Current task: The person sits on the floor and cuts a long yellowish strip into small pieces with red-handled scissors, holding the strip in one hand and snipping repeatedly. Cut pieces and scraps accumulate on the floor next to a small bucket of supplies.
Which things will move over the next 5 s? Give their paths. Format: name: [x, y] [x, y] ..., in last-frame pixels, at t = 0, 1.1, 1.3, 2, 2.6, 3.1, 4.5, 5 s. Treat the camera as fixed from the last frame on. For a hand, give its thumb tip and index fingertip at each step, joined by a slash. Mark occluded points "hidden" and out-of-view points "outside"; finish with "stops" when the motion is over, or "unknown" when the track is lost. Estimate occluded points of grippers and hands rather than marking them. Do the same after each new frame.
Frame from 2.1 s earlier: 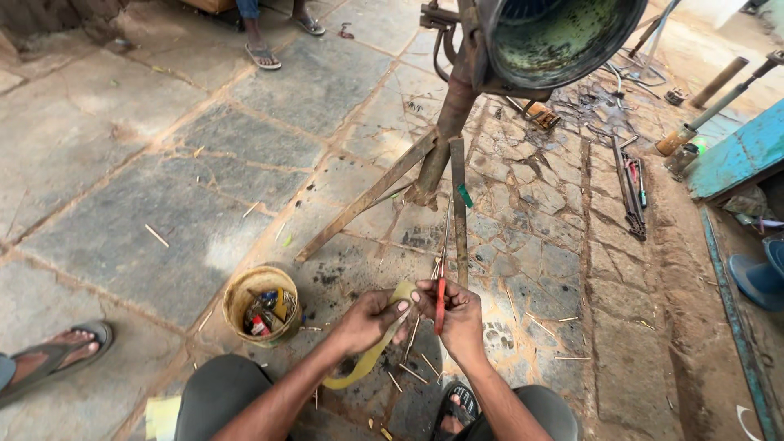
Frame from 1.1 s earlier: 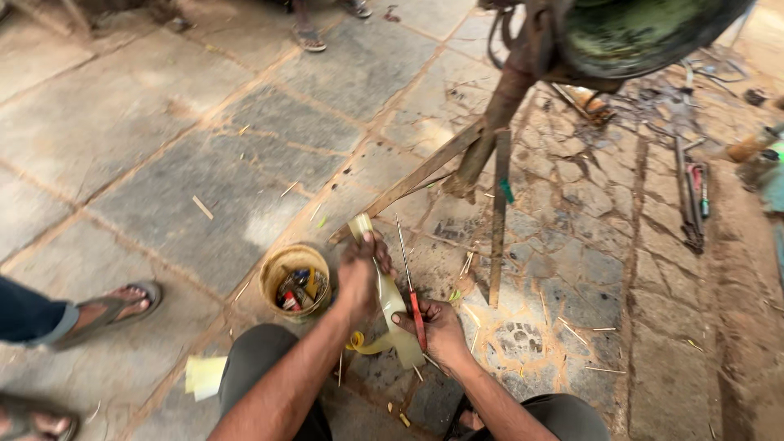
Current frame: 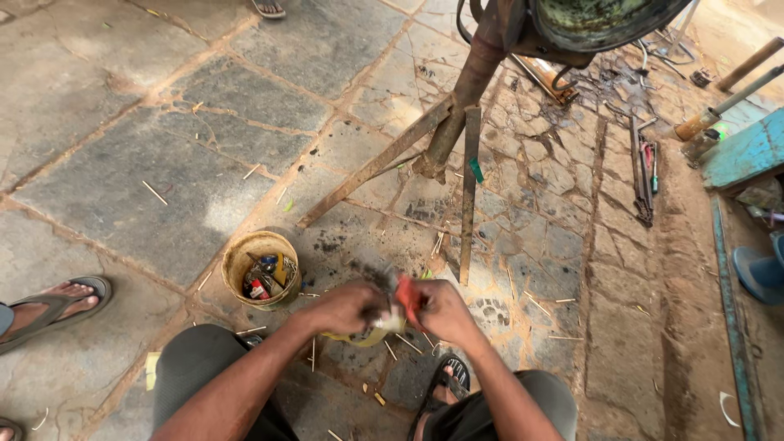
red-handled scissors: [402, 292] [392, 300] [393, 298] [419, 296] [399, 265] [474, 232] [466, 219] [454, 231]
long coiled yellowish strip: [374, 331] [346, 288] [340, 287] [340, 299] [346, 308] [404, 312] [409, 293] [395, 305]
short yellowish strip piece: hidden hidden hidden hidden [307, 313] [198, 313] hidden hidden
left hand: [374, 319]/[383, 313] [360, 241]/[368, 237] [361, 244]/[369, 240] [369, 260]/[377, 257] [345, 295]/[358, 291] [239, 329]/[240, 316] [148, 325]/[141, 308] [304, 247]/[312, 223]
right hand: [414, 310]/[409, 306] [388, 327]/[393, 337] [388, 327]/[395, 335] [400, 303]/[400, 300] [388, 307]/[387, 287] [442, 286]/[445, 277] [443, 259]/[439, 247] unknown

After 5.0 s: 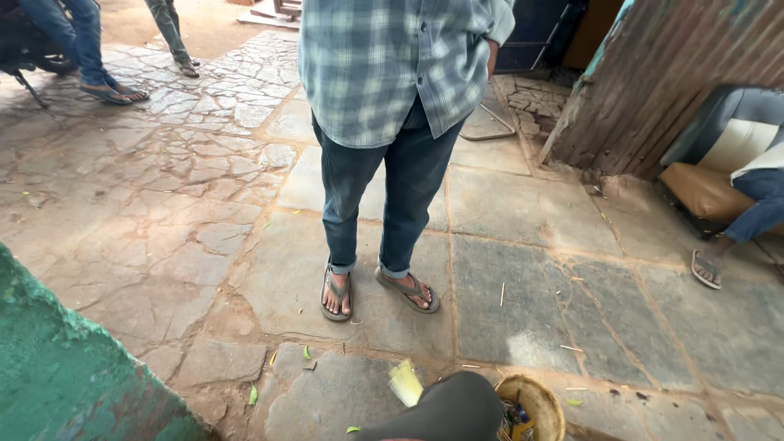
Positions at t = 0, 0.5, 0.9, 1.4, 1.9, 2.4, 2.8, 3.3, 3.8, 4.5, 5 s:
left hand: outside outside outside outside outside [586, 379]/[599, 394] [585, 369]/[594, 392] outside outside outside outside

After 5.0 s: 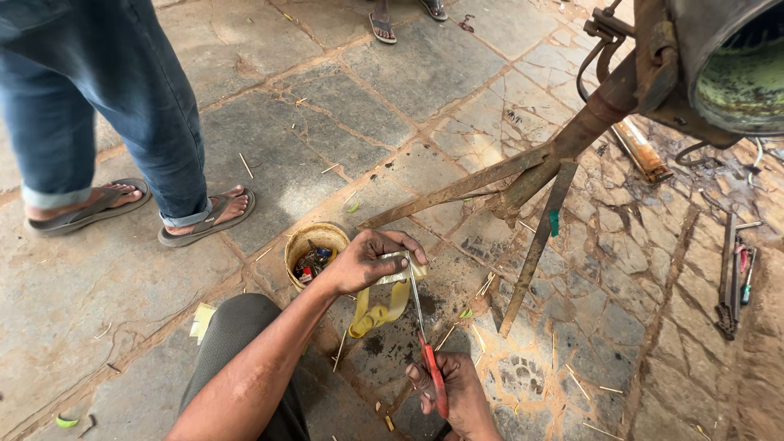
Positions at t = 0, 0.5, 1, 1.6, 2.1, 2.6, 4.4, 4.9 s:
red-handled scissors: [424, 341] [428, 329] [466, 294] [541, 312] [553, 299] [538, 249] [499, 293] [484, 292]
long coiled yellowish strip: [397, 299] [394, 315] [395, 339] [428, 353] [430, 362] [438, 321] [465, 304] [426, 330]
short yellowish strip piece: hidden hidden hidden [274, 338] [286, 355] hidden hidden hidden
left hand: [403, 273]/[417, 271] [413, 291]/[427, 291] [412, 316]/[425, 319] [262, 311]/[257, 307] [281, 320]/[279, 320] [413, 252]/[412, 246] [458, 311]/[462, 306] [450, 315]/[447, 332]
right hand: [412, 369]/[415, 374] [422, 364]/[424, 362] [444, 322]/[443, 307] [500, 306]/[510, 300] [507, 312]/[517, 307] [483, 271]/[491, 265] [480, 280]/[486, 267] [464, 308]/[468, 298]

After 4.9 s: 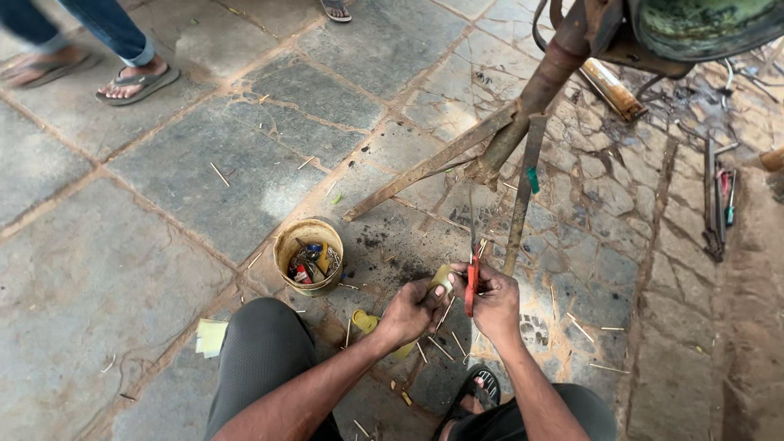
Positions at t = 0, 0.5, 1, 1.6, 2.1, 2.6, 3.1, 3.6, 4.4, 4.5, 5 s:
red-handled scissors: [473, 260] [419, 286] [418, 291] [430, 294] [431, 312] [427, 319] [428, 313] [432, 301] [409, 340] [409, 342] [411, 364]
long coiled yellowish strip: [423, 306] [390, 285] [372, 281] [418, 331] [381, 268] [385, 293] [386, 305] [393, 313] [353, 309] stops
bundle of yellowish strips: [212, 337] [212, 337] [212, 337] [212, 337] [212, 337] [212, 337] [212, 337] [212, 337] [212, 337] [223, 325] [243, 294]
left hand: [443, 288]/[444, 305] [371, 222]/[384, 228] [325, 200]/[338, 202] [415, 327]/[415, 317] [377, 245]/[385, 245] [394, 255]/[409, 250] [403, 263]/[419, 257] [412, 268]/[431, 259] [284, 317]/[276, 317] [285, 326]/[275, 317] [274, 307]/[264, 304]
right hand: [455, 278]/[458, 268] [400, 311]/[402, 308] [401, 320]/[401, 314] [427, 325]/[443, 324] [430, 338]/[419, 353] [421, 354]/[421, 359] [423, 351]/[424, 351] [432, 330]/[427, 338] [411, 359]/[419, 363] [409, 357]/[418, 359] [351, 300]/[356, 294]

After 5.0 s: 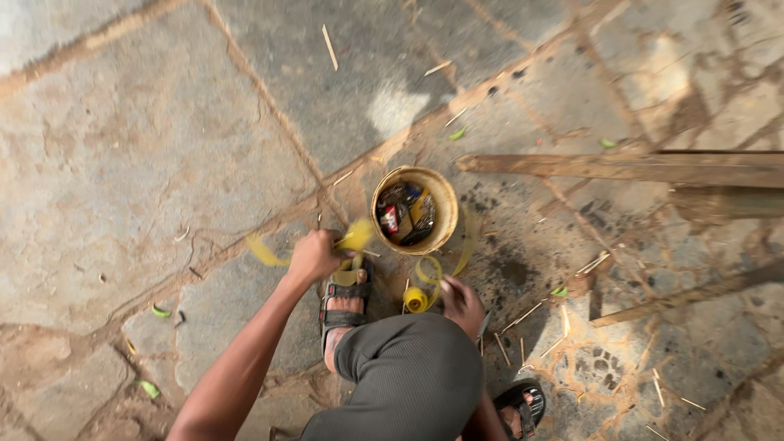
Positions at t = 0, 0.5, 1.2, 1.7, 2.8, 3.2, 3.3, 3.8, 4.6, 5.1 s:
bundle of yellowish strips: [333, 243] outside [604, 432] [601, 404] [603, 422] [598, 431] outside outside outside outside
left hand: [356, 254]/[344, 243] [575, 313]/[568, 312] [591, 349]/[595, 355] [580, 357]/[575, 361] [575, 378]/[559, 376] [560, 360]/[553, 358] [570, 372]/[560, 365] [577, 378]/[560, 373] [569, 367]/[569, 373] [572, 364]/[562, 356]
right hand: [441, 283]/[446, 274] [606, 358]/[642, 333] [640, 364]/[634, 356] [620, 377]/[619, 367] [612, 387]/[607, 380] [630, 394]/[625, 385] [619, 399]/[615, 385] [610, 396]/[606, 379] [628, 397]/[624, 384] [626, 394]/[624, 390]

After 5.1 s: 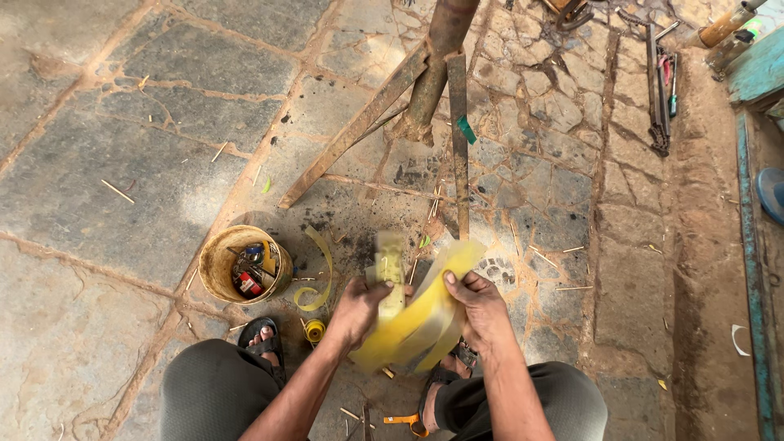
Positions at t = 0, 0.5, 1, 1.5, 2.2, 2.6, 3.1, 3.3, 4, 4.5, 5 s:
bundle of yellowish strips: [410, 316] [411, 314] [411, 314] [416, 310] [420, 310] [417, 317] [351, 273] [101, 317] [204, 377] [199, 381] [195, 372]
pale translucent strip piece: hidden hidden hidden hidden hidden [440, 361] [428, 297] [425, 300] [380, 336] [330, 299] [322, 262]
left hand: [395, 287]/[397, 287] [405, 291]/[404, 295] [402, 292]/[400, 299] [396, 282]/[395, 287] [410, 302]/[413, 296] [403, 282]/[394, 285] [357, 278]/[361, 288] [145, 321]/[133, 308] [230, 346]/[220, 327] [228, 358]/[217, 333] [238, 333]/[247, 335]
right hand: [445, 279]/[444, 277] [441, 280]/[444, 284] [435, 284]/[437, 285] [446, 278]/[446, 275] [439, 292]/[436, 282] [430, 286]/[431, 284] [439, 261]/[440, 248] [424, 265]/[423, 255] [377, 325]/[381, 312] [332, 297]/[337, 289] [310, 279]/[310, 274]

